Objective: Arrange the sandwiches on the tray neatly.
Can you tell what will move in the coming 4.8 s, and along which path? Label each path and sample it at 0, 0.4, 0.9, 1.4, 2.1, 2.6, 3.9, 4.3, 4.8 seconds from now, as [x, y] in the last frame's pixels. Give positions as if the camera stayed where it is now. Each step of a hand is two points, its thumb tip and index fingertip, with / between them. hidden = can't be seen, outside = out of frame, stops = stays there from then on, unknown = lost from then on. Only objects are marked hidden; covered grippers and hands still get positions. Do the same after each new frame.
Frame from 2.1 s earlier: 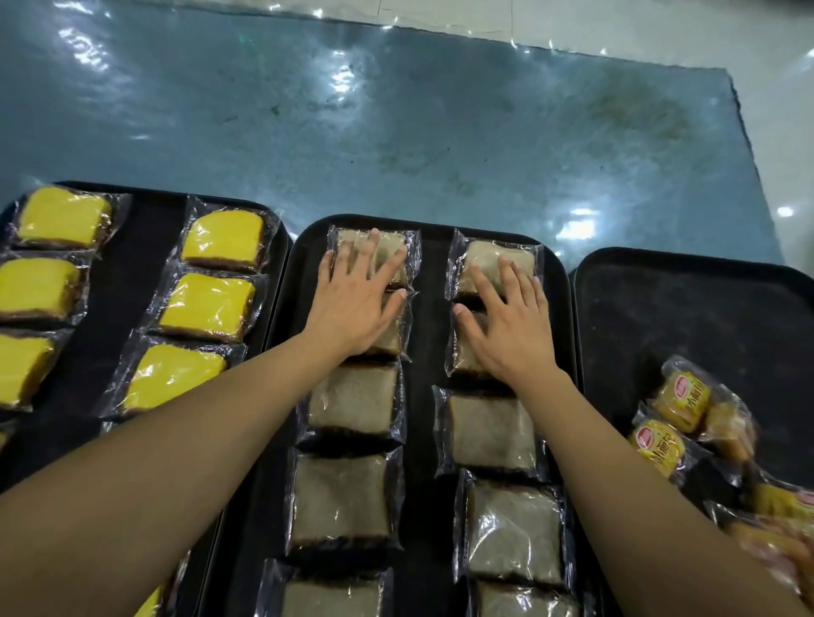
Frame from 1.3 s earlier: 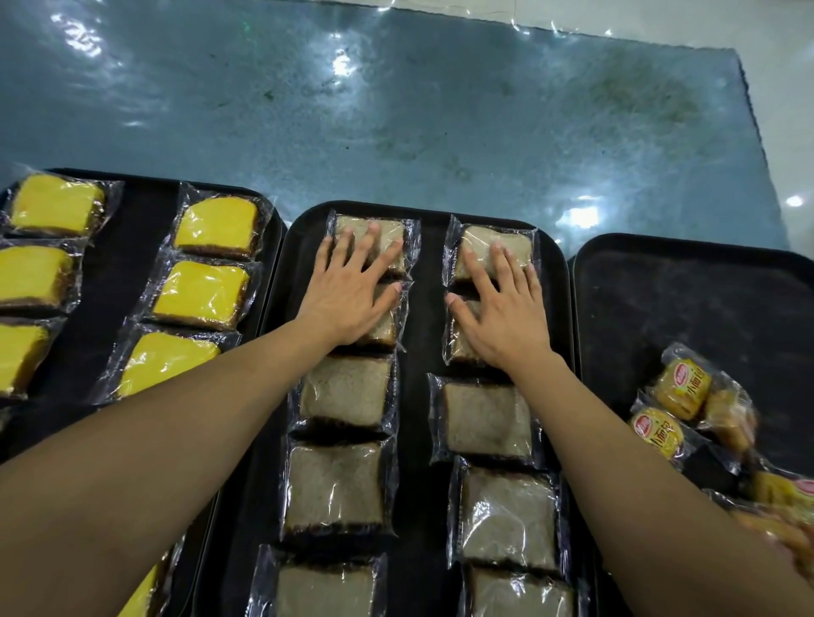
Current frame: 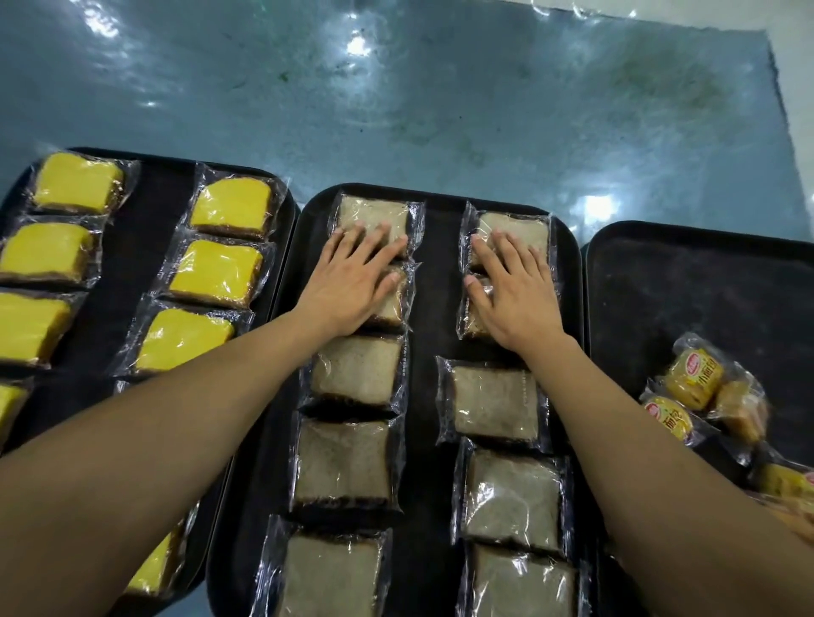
wrapped grey-brown sandwich: [366, 295] [360, 290] [345, 286] [344, 281] [336, 289] stops
wrapped grey-brown sandwich: [502, 309] [510, 309] [525, 313] stops
wrapped grey-brown sandwich: [356, 370] [356, 370] [337, 367] [340, 366] [335, 359] [328, 362] stops
wrapped grey-brown sandwich: [495, 402] [495, 402] [503, 402] [506, 404] [508, 397] [517, 396] stops
wrapped grey-brown sandwich: [343, 462] [343, 462] [343, 462] [343, 462] [341, 465] [308, 456] stops
wrapped grey-brown sandwich: [513, 500] [513, 500] [513, 500] [513, 500] [508, 496] [520, 494] [518, 497] [513, 484] [513, 484]
wrapped grey-brown sandwich: [329, 578] [329, 578] [329, 578] [329, 578] [329, 578] [329, 578] [287, 552] stops
wrapped grey-brown sandwich: [521, 586] [521, 586] [521, 586] [521, 586] [521, 586] [521, 586] [513, 583] [501, 586] [499, 601]
left hand: [395, 272]/[400, 238] [407, 332]/[408, 285] [378, 358]/[377, 312] [393, 277]/[395, 241] [384, 446]/[384, 390] [346, 438]/[334, 375] [308, 560]/[287, 472] [306, 563]/[288, 475] [312, 565]/[312, 490]
right hand: [471, 274]/[480, 237] [462, 326]/[479, 282] [471, 362]/[495, 322] [473, 278]/[487, 240] [462, 425]/[480, 378] [514, 422]/[536, 378] [543, 574]/[562, 518] [519, 586]/[555, 529] [494, 590]/[533, 530]

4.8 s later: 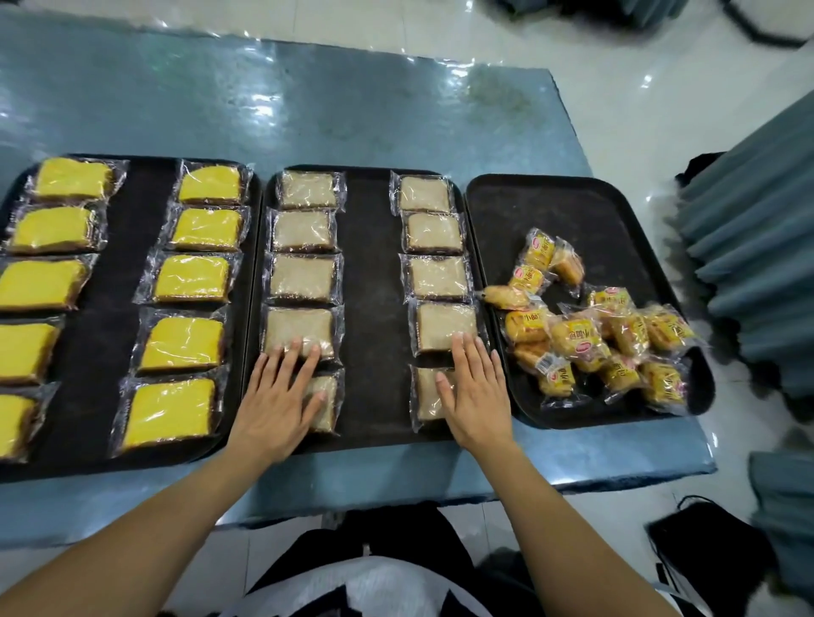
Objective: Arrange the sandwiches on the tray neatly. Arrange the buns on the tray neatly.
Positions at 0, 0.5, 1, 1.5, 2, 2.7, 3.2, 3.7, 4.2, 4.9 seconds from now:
small bun in yellow wrapper: [538, 252] [538, 252] [538, 252] [541, 246] [561, 223] [586, 200] stops
small bun in yellow wrapper: [567, 265] [567, 265] [575, 265] [568, 291] [568, 291] [568, 291] [561, 284] [572, 266] [569, 263] [569, 246]
left hand: [321, 390]/[311, 349] [402, 355]/[398, 319] [560, 278]/[555, 255] [566, 270]/[544, 253] [582, 240]/[555, 219] [587, 234]/[586, 209] [574, 287]/[568, 265] [574, 286]/[576, 258] [601, 281]/[582, 265] [582, 266]/[566, 244]
right hand: [443, 373]/[459, 337] [483, 333]/[484, 295] [588, 265]/[585, 247] [578, 254]/[557, 242] [588, 234]/[577, 219] [608, 231]/[605, 211] [577, 301]/[573, 269] [596, 247]/[591, 237] [595, 272]/[581, 249] [588, 276]/[582, 247]

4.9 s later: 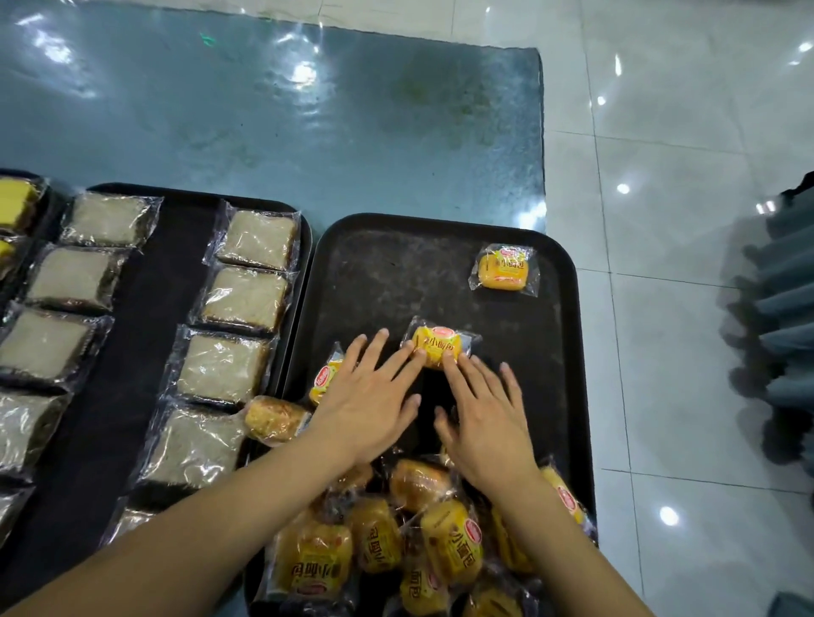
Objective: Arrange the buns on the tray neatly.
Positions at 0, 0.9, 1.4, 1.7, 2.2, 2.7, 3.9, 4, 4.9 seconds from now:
small bun in yellow wrapper: [438, 345] [384, 249] [384, 249] [384, 249] [384, 249] [384, 249] [378, 240] stops
small bun in yellow wrapper: [331, 380] [335, 384] [334, 383] [395, 352] [503, 313] [441, 302] [444, 251] stops
small bun in yellow wrapper: [468, 455] [468, 455] [468, 455] [468, 455] [468, 455] [468, 455] [468, 455] [468, 455] [485, 387]
left hand: [419, 393]/[422, 346] [328, 346]/[336, 317] [335, 439]/[326, 405] [390, 414]/[384, 358] [485, 361]/[490, 308] [424, 358]/[426, 300] [415, 301]/[427, 247] [422, 318]/[435, 266] [478, 443]/[478, 394]
right hand: [440, 403]/[451, 352] [380, 347]/[365, 305] [358, 416]/[335, 376] [414, 395]/[409, 348] [508, 360]/[524, 309] [444, 366]/[451, 313] [509, 281]/[508, 236] [509, 295]/[515, 250] [502, 396]/[509, 363]

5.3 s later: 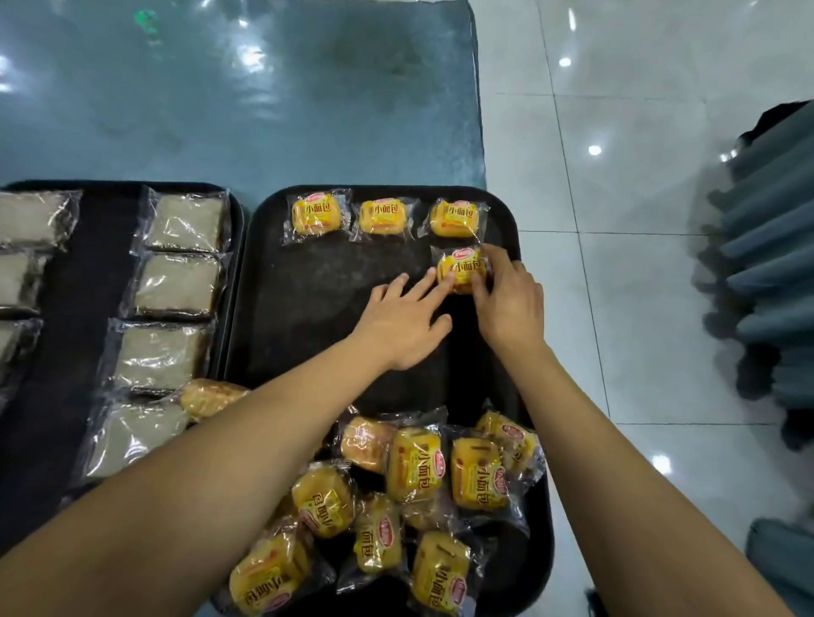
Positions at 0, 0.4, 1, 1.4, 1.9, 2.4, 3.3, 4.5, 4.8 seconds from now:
small bun in yellow wrapper: [212, 398] [212, 398] [191, 414] [274, 343] [298, 348] [287, 359] [381, 273] stops
small bun in yellow wrapper: [238, 457] [238, 457] [238, 457] [238, 457] [238, 457] [238, 457] [238, 457] [259, 367] [296, 272]
left hand: [446, 314]/[449, 272] [337, 387]/[338, 331] [185, 467]/[178, 403] [245, 398]/[229, 334] [278, 402]/[287, 361] [251, 386]/[265, 357] [318, 336]/[329, 291] [243, 419]/[224, 359] [289, 327]/[272, 272]
right hand: [476, 273]/[487, 251] [408, 329]/[419, 294] [204, 424]/[208, 390] [271, 371]/[259, 337] [318, 366]/[319, 356] [287, 376]/[299, 347] [385, 308]/[391, 274] [264, 391]/[275, 345] [299, 307]/[309, 250]

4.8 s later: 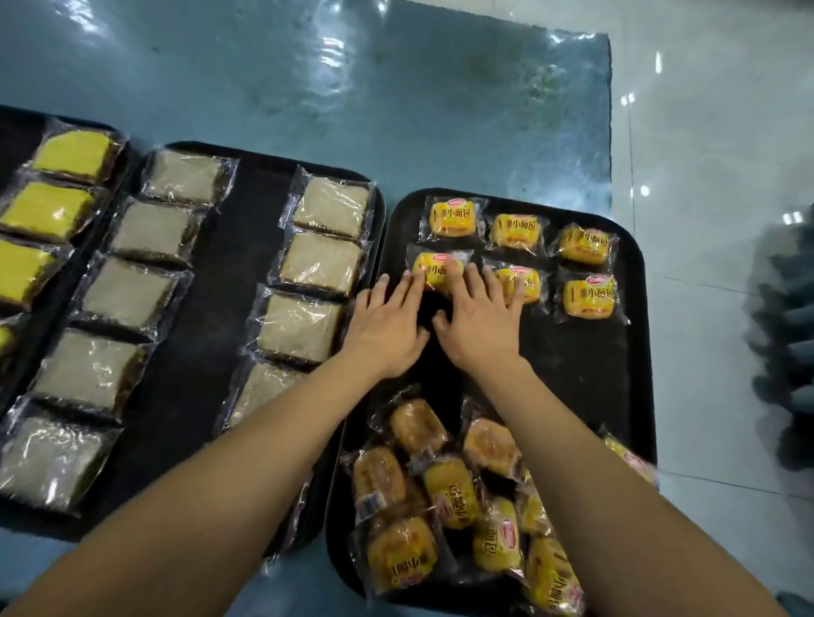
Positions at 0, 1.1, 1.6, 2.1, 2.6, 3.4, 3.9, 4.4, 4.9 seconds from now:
small bun in yellow wrapper: [417, 426] [400, 425] [411, 393] [418, 370] [420, 348] [598, 347] stops
small bun in yellow wrapper: [452, 491] [452, 491] [452, 491] [452, 491] [452, 491] [452, 491] [452, 491] [422, 419] [439, 387]
left hand: [424, 322]/[415, 267] [364, 436]/[387, 388] [402, 389]/[400, 354] [383, 401]/[394, 357] [397, 395]/[395, 350] [579, 394]/[579, 351] [387, 452]/[395, 410] [398, 443]/[403, 405] [406, 441]/[414, 398]
right hand: [439, 304]/[457, 253] [402, 451]/[402, 398] [430, 388]/[428, 346] [436, 400]/[438, 358] [425, 376]/[437, 333] [604, 372]/[620, 338] [477, 440]/[479, 402] [426, 417]/[439, 384] [472, 380]/[467, 358]

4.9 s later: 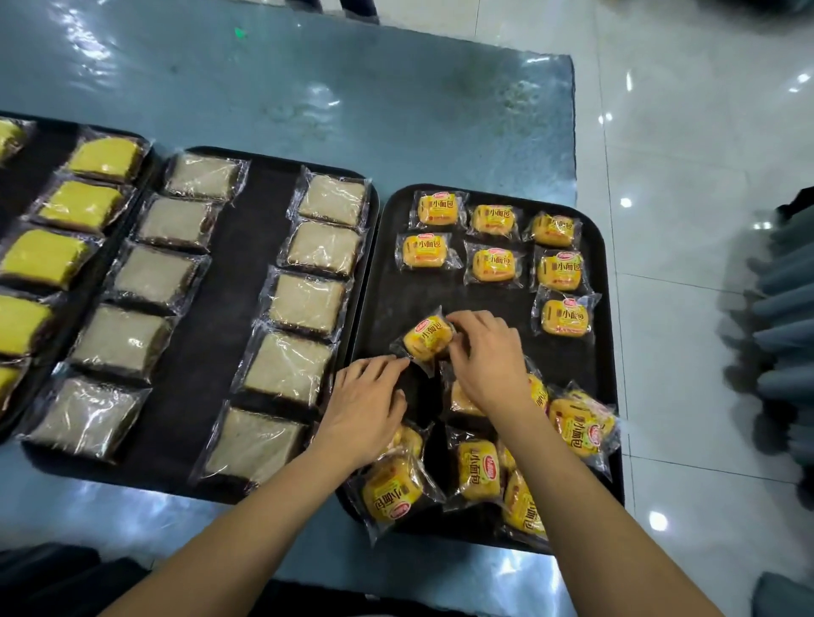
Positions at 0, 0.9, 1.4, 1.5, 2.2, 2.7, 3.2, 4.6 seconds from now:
small bun in yellow wrapper: [427, 337] [488, 302] stops
small bun in yellow wrapper: [375, 431] [375, 431] [375, 431] [376, 423] [376, 390] [404, 349] [409, 337] [416, 312]
left hand: [400, 389]/[407, 355] [476, 346]/[473, 313] [394, 377]/[407, 337] [359, 417]/[371, 380] [330, 422]/[349, 375] [386, 420]/[397, 372] [392, 405]/[390, 351] [385, 501]/[396, 451]
right hand: [456, 338]/[451, 321] [495, 332]/[498, 293] [461, 373]/[457, 338] [431, 410]/[421, 380] [375, 398]/[381, 368] [431, 381]/[422, 350] [423, 395]/[427, 346] [473, 462]/[472, 439]

